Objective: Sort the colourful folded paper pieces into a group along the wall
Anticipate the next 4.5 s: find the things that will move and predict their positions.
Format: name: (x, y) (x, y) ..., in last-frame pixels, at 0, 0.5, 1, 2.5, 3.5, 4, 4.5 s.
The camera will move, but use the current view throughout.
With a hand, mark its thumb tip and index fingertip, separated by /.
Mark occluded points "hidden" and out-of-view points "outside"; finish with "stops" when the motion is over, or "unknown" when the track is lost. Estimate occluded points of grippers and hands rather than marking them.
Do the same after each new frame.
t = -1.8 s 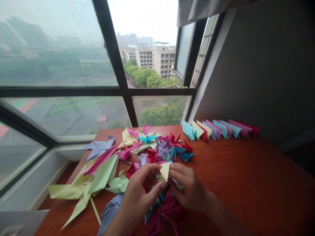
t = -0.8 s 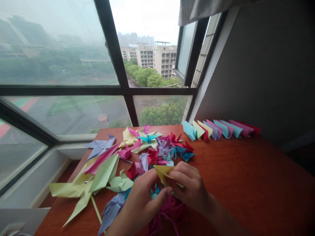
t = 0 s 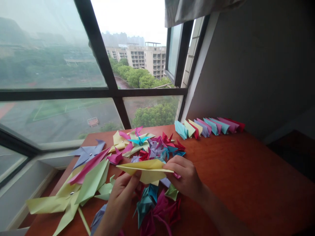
yellow paper airplane: (147, 170) (158, 153) (216, 128) (197, 125) (188, 130) stops
left hand: (142, 169)/(142, 188) (142, 169)/(150, 168) (148, 172)/(151, 173) (147, 173)/(150, 174) (120, 163)/(123, 161) (114, 166)/(116, 166) (74, 191)/(76, 190)
right hand: (166, 171)/(162, 171) (177, 156)/(174, 158) (219, 139)/(218, 141) (200, 130)/(200, 134) (163, 156)/(159, 157) (163, 163)/(159, 164) (165, 163)/(160, 164)

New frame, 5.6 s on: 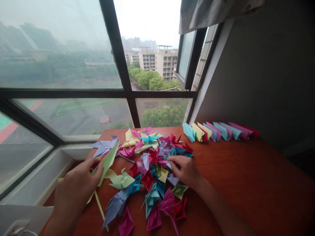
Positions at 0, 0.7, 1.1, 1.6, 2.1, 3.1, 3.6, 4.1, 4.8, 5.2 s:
light green paper airplane: (108, 161) (150, 156) (151, 157) (155, 162) (157, 160) (172, 190) (173, 187) (174, 186) (171, 182) (162, 165)
left hand: (103, 164)/(102, 165) (151, 161)/(149, 158) (152, 161)/(149, 160) (153, 162)/(153, 162) (147, 158)/(147, 162) (156, 173)/(156, 174) (155, 172)/(154, 174) (154, 172)/(154, 172) (153, 171)/(153, 172) (144, 159)/(144, 161)
right hand: (171, 162)/(166, 162) (171, 163)/(166, 160) (165, 169)/(164, 157) (162, 177)/(161, 159) (169, 161)/(164, 168) (166, 176)/(161, 177) (167, 171)/(169, 179) (169, 171)/(171, 178) (170, 168)/(170, 173) (187, 151)/(179, 157)

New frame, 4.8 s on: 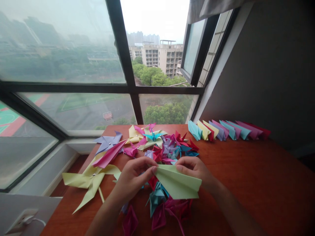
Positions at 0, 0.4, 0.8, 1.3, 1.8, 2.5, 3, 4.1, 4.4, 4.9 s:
light green paper airplane: (178, 182) (169, 163) (168, 159) (190, 136) (226, 127) (216, 131) stops
pink paper airplane: (109, 156) (109, 156) (109, 156) (109, 156) (109, 156) (109, 156) (109, 156) (114, 148) (110, 144) (116, 141)
left hand: (159, 169)/(158, 170) (149, 157)/(148, 159) (149, 155)/(148, 151) (152, 158)/(151, 156) (153, 159)/(153, 157) (155, 160)/(155, 158) (151, 159)/(152, 158) (110, 153)/(109, 150) (104, 149)/(102, 147) (111, 148)/(109, 145)
right hand: (175, 167)/(175, 172) (194, 150)/(185, 155) (184, 158)/(183, 160) (201, 141)/(200, 144) (233, 134)/(231, 136) (228, 134)/(229, 130) (198, 145)/(194, 142) (198, 145)/(193, 142) (228, 134)/(228, 133) (224, 131)/(223, 132)

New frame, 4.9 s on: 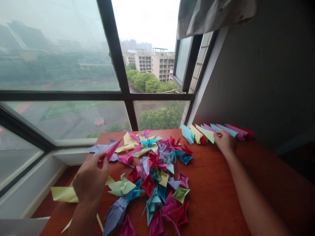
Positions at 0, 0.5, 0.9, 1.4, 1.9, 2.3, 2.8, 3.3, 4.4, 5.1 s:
pink paper airplane: (112, 150) (113, 150) (117, 150) (137, 163) (156, 173) (161, 173) (161, 183) (155, 176) (154, 173) (150, 169)
left hand: (106, 157)/(104, 154) (107, 157)/(105, 154) (112, 157)/(111, 151) (135, 163)/(135, 162) (157, 175)/(152, 175) (162, 181)/(161, 179) (156, 172)/(158, 171) (150, 168)/(151, 168) (150, 169)/(153, 166) (142, 163)/(142, 163)
right hand: (215, 134)/(214, 135) (214, 129)/(212, 131) (215, 131)/(214, 131) (190, 144)/(188, 143) (165, 171)/(159, 166) (163, 173)/(159, 174) (160, 181)/(158, 181) (161, 181)/(160, 180) (168, 171)/(166, 173) (171, 161)/(169, 162)

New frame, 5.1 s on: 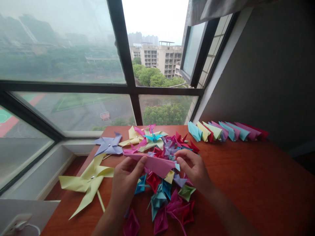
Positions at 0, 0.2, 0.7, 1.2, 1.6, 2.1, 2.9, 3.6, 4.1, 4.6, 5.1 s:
pink paper airplane: (156, 165) (157, 167) (159, 168) (171, 166) (174, 163) (166, 158) (166, 161) (169, 156) (170, 159) (169, 160) (170, 155)
left hand: (148, 157)/(148, 158) (152, 160)/(152, 160) (154, 162)/(155, 161) (151, 163)/(152, 154) (155, 165)/(156, 161) (149, 158)/(149, 158) (149, 157)/(149, 163) (152, 159)/(150, 156) (153, 162)/(152, 157) (152, 160)/(149, 160) (151, 158)/(148, 153)
right hand: (178, 158)/(175, 159) (173, 165)/(168, 164) (170, 168)/(167, 170) (179, 158)/(175, 157) (182, 154)/(179, 154) (189, 147)/(181, 151) (182, 157)/(182, 160) (184, 154)/(184, 156) (186, 152)/(186, 155) (184, 155)/(184, 158) (187, 152)/(186, 156)

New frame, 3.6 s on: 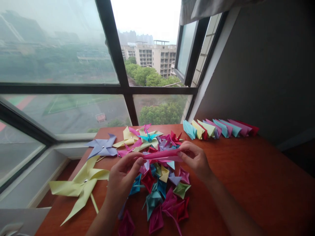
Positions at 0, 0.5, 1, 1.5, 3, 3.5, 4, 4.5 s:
pink paper airplane: (162, 156) (163, 158) (162, 159) (164, 154) (216, 125) stops
left hand: (145, 159)/(144, 156) (147, 162)/(146, 157) (145, 161)/(143, 160) (144, 158)/(142, 154) (144, 158)/(143, 157) (145, 160)/(145, 159) (145, 159)/(145, 159) (139, 157)/(139, 155)
right hand: (178, 153)/(178, 155) (180, 151)/(180, 154) (178, 154)/(178, 156) (181, 151)/(180, 154) (230, 130)/(228, 127) (223, 128)/(221, 129) (222, 128)/(221, 129) (207, 138)/(203, 139)

